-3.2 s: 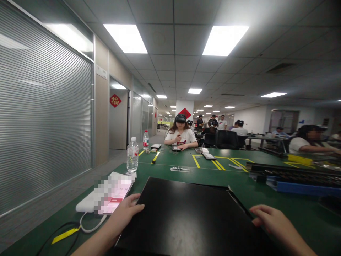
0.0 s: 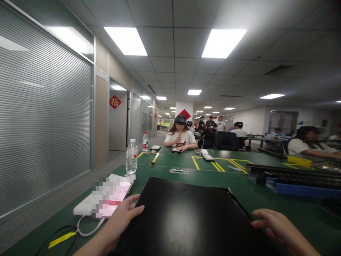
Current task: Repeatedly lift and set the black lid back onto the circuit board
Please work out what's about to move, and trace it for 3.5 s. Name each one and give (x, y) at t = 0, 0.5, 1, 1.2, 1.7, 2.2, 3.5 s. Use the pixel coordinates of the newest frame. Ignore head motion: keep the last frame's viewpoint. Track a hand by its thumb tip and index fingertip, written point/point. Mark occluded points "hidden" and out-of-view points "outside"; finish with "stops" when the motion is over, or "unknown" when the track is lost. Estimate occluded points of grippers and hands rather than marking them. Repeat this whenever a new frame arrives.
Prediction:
flat black rectangular lid: (187, 217) (188, 217) (188, 216) (188, 216) (189, 212) (191, 211) (193, 213)
left hand: (149, 202)/(147, 195) (150, 204)/(147, 196) (148, 201)/(148, 194) (148, 200)/(148, 192) (148, 198)/(146, 187) (150, 202)/(147, 191) (150, 210)/(147, 196)

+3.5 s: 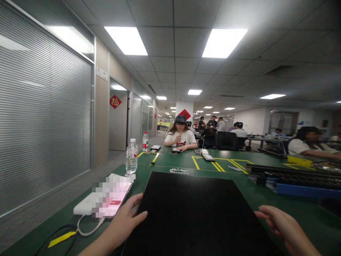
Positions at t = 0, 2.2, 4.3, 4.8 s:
flat black rectangular lid: (193, 213) (192, 220) stops
left hand: (150, 210)/(147, 196) (144, 220)/(145, 207) (139, 213)/(140, 207) (136, 215)/(143, 208)

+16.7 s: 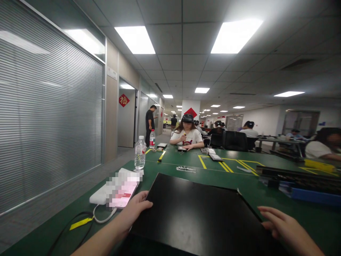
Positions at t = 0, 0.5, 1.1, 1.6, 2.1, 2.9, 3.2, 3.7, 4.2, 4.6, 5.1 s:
left hand: (156, 202)/(156, 196) (155, 204)/(158, 197) (158, 206)/(156, 195) (158, 205)/(158, 194) (157, 197)/(158, 191) (156, 196)/(158, 188) (153, 202)/(158, 191) (149, 214)/(153, 201) (151, 211)/(153, 202) (148, 215)/(152, 205) (144, 208)/(153, 207)
right hand: (260, 210)/(256, 210) (257, 215)/(254, 215) (260, 217)/(255, 217) (260, 217)/(255, 218) (259, 214)/(256, 218) (262, 218)/(256, 219) stops

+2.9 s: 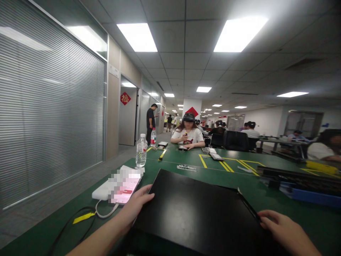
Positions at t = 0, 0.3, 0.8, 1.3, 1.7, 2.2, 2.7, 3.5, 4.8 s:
left hand: (157, 193)/(160, 185) (155, 199)/(159, 189) (151, 210)/(154, 198) (152, 208)/(154, 199) (149, 211)/(153, 202) (146, 204)/(154, 204) (145, 205)/(154, 202) (142, 202)/(153, 202) (152, 250)/(160, 236)

